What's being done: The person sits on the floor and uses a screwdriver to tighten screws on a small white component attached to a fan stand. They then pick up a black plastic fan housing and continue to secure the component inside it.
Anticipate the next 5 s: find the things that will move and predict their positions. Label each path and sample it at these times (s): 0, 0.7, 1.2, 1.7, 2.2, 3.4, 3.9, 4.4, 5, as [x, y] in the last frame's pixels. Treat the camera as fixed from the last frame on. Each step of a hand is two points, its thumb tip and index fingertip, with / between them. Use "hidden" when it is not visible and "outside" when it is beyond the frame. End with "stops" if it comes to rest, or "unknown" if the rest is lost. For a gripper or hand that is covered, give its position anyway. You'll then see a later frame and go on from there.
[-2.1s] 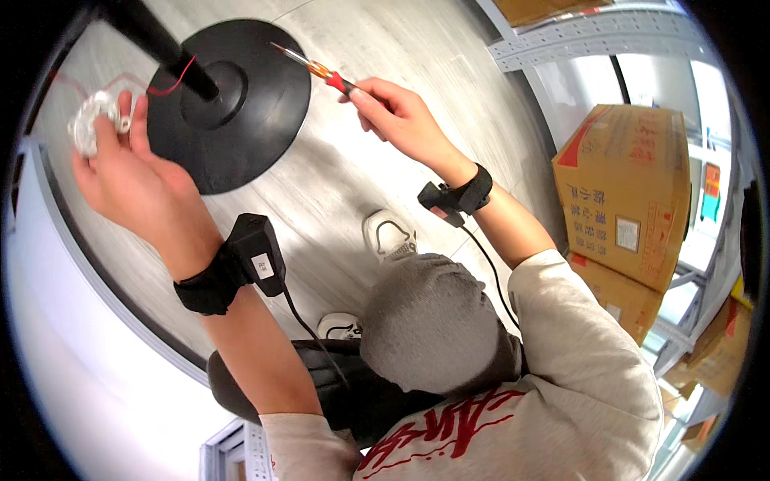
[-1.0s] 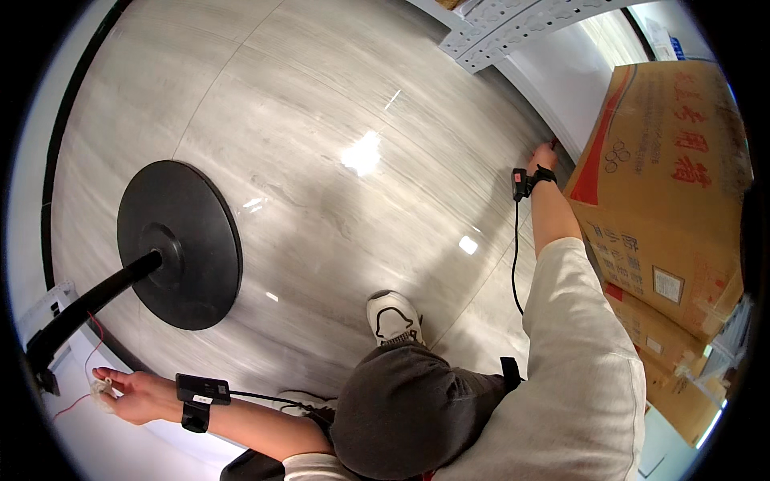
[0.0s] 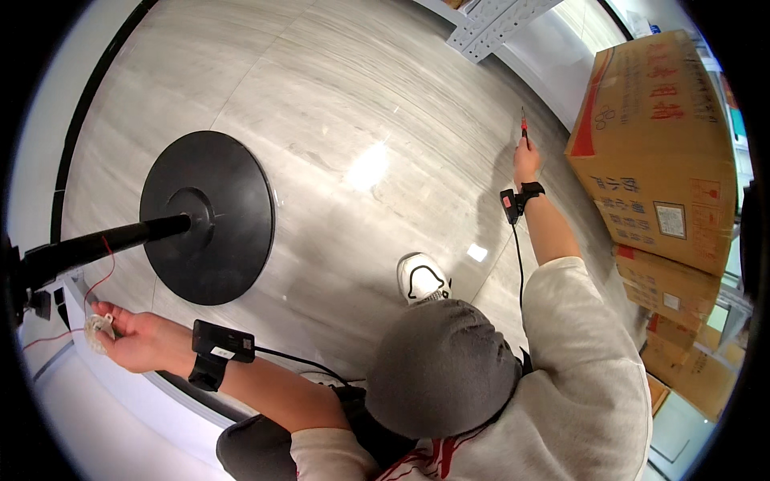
red and black screwdriver: [525, 127] [540, 122] [525, 124] [375, 68] [128, 203] [119, 351] [106, 421] [81, 369] [59, 353]
small white round component with red wires: [99, 328] [99, 325] [102, 318] [118, 281] [118, 275] [109, 367] [112, 396] [116, 387] [110, 386]
left hand: [98, 322]/[95, 311] [95, 325]/[91, 309] [100, 315]/[95, 316] [114, 286]/[113, 282] [113, 277]/[114, 259] [92, 368]/[105, 350] [99, 403]/[112, 382] [102, 388]/[114, 376] [94, 380]/[109, 370]
right hand: [527, 138]/[524, 139] [538, 130]/[536, 133] [526, 135]/[523, 133] [395, 90]/[389, 79] [144, 201]/[150, 190] [141, 385]/[147, 347] outside/[147, 431] [100, 399]/[107, 360] [65, 382]/[88, 355]

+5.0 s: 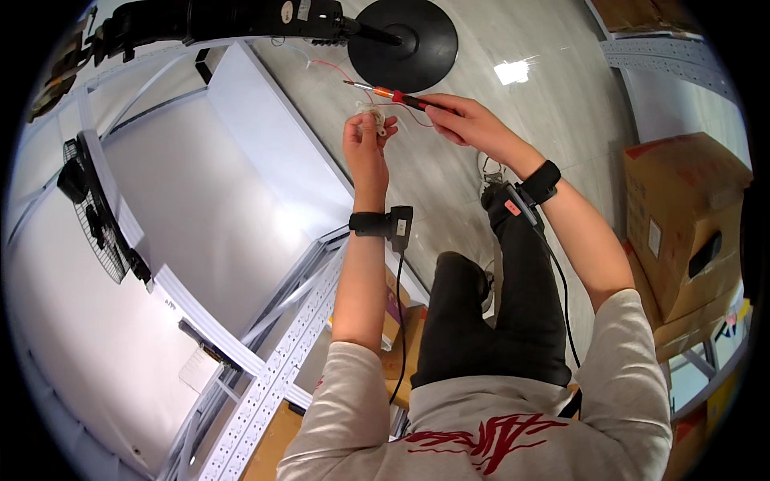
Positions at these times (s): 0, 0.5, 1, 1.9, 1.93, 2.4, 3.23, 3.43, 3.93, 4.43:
red and black screwdriver: [399, 97] [439, 98] [409, 77] [366, 73] [356, 67] [339, 70] [357, 101] [371, 81] [371, 66] [381, 67]
small white round component with red wires: [372, 119] [376, 111] [367, 89] [355, 86] [351, 82] [328, 89] [338, 90] [340, 92] [336, 98] [349, 97]
left hand: [364, 114]/[371, 112] [369, 107]/[375, 106] [360, 89]/[369, 87] [346, 82]/[358, 79] [342, 80]/[354, 76] [308, 89]/[324, 81] [317, 92]/[334, 80] [327, 93]/[340, 83] [320, 100]/[337, 99] [341, 96]/[350, 99]
right hand: [429, 109]/[413, 103] [466, 117]/[448, 107] [433, 98]/[421, 87] [387, 89]/[380, 74] [378, 85]/[372, 70] [361, 84]/[356, 70] [370, 95]/[366, 88] [381, 61]/[379, 66] [391, 44]/[379, 54] [404, 44]/[390, 53]

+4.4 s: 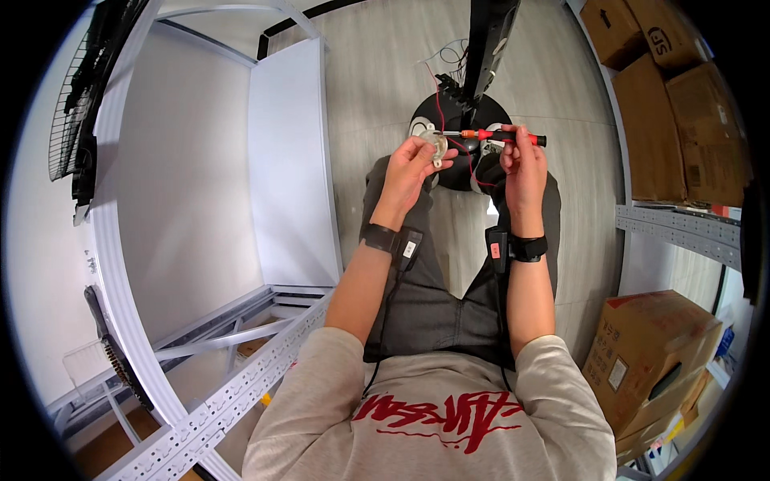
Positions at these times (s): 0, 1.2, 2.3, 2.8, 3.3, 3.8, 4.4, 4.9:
left hand: [429, 141]/[433, 149] [437, 155]/[438, 159] [418, 141]/[429, 159] [415, 138]/[429, 159] [425, 144]/[436, 156] stops
right hand: [524, 126]/[501, 128] [523, 131]/[504, 137] [525, 132]/[504, 136] [522, 132]/[501, 136] [522, 133]/[500, 135] [519, 132]/[499, 136] [509, 135]/[493, 139] [507, 136]/[494, 141]

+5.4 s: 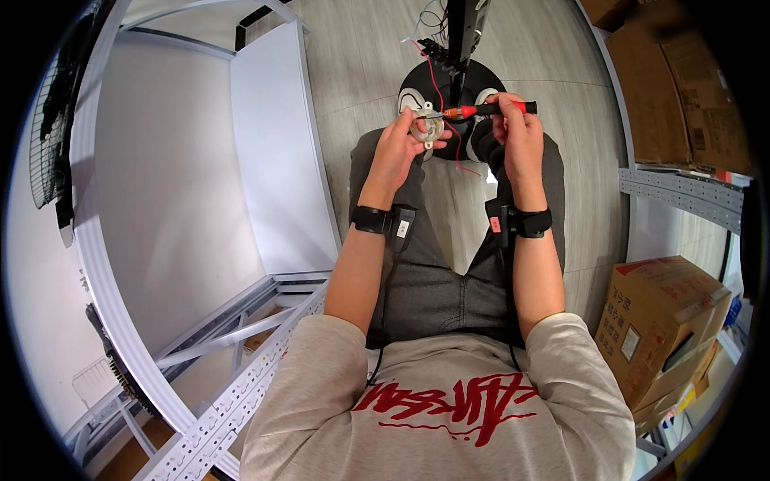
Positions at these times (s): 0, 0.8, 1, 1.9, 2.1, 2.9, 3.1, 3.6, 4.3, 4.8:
small white round component with red wires: [428, 125] [428, 126] [427, 125] [417, 116] [416, 116] [417, 117] [417, 117] [414, 115] stops
left hand: [405, 106]/[420, 130] [407, 106]/[424, 130] [406, 107]/[425, 129] [422, 117]/[412, 95] [421, 117]/[413, 96] [421, 117]/[413, 97] [421, 116]/[411, 96] [422, 117]/[410, 96] stops
right hand: [503, 97]/[488, 102] [509, 98]/[492, 102] [516, 99]/[498, 100] [524, 101]/[509, 101] [519, 103]/[505, 101] [510, 104]/[498, 103] [507, 104]/[496, 104] [490, 112]/[486, 108] [477, 125]/[492, 120] [479, 121]/[504, 126]

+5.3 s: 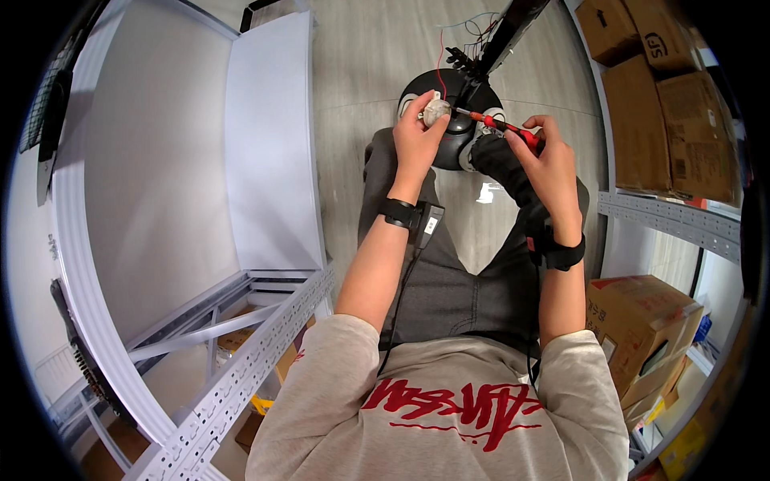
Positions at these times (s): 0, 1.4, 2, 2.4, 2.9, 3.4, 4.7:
right hand: [513, 130]/[530, 136] [509, 138]/[526, 138] [509, 133]/[524, 144] [509, 137]/[523, 136] [514, 127]/[522, 118] [512, 129]/[520, 117] [517, 137]/[525, 125]

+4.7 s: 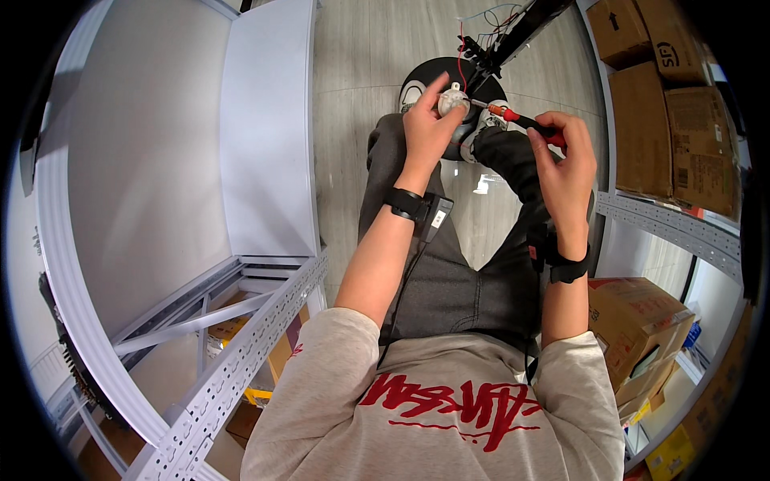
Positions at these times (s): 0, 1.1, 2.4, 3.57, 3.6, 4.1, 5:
left hand: [463, 107]/[452, 81] [465, 109]/[466, 101] stops

